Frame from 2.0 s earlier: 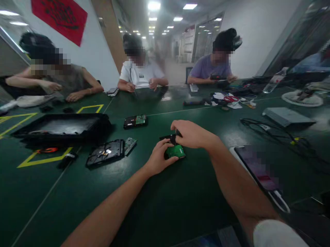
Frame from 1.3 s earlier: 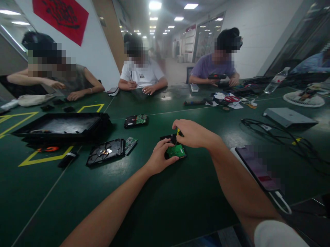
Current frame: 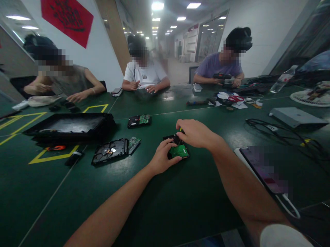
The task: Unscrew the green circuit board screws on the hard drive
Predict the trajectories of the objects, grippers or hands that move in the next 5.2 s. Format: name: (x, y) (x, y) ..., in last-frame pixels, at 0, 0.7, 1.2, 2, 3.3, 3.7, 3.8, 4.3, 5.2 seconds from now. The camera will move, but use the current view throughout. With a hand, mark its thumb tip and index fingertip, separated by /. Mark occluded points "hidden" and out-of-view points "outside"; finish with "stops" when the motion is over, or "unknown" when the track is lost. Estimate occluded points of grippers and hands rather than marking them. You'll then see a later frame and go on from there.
green and yellow screwdriver: (180, 131) (179, 131) (180, 131) (179, 131) hidden (152, 128) (175, 106) (205, 130) (197, 132)

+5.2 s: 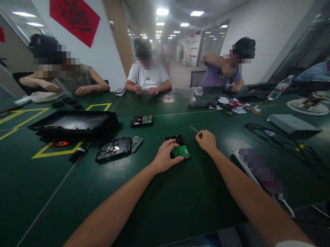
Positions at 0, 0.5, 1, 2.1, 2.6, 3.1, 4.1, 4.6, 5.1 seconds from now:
green and yellow screwdriver: (199, 133) (196, 134) (190, 141) (188, 143) (190, 142) (196, 135) (200, 130) stops
right hand: (197, 134)/(199, 136) (196, 135)/(196, 136) (188, 142)/(188, 143) (187, 144)/(187, 144) (187, 144)/(187, 144) (191, 137)/(192, 137) (201, 132)/(202, 128) (200, 131)/(205, 126) (200, 131)/(204, 126)

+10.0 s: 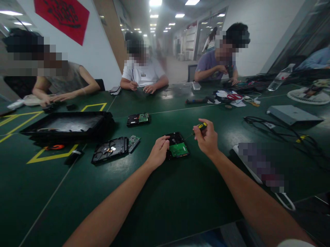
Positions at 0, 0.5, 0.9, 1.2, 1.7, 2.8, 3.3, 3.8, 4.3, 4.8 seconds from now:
left hand: (167, 140)/(169, 148) (177, 153)/(176, 142) stops

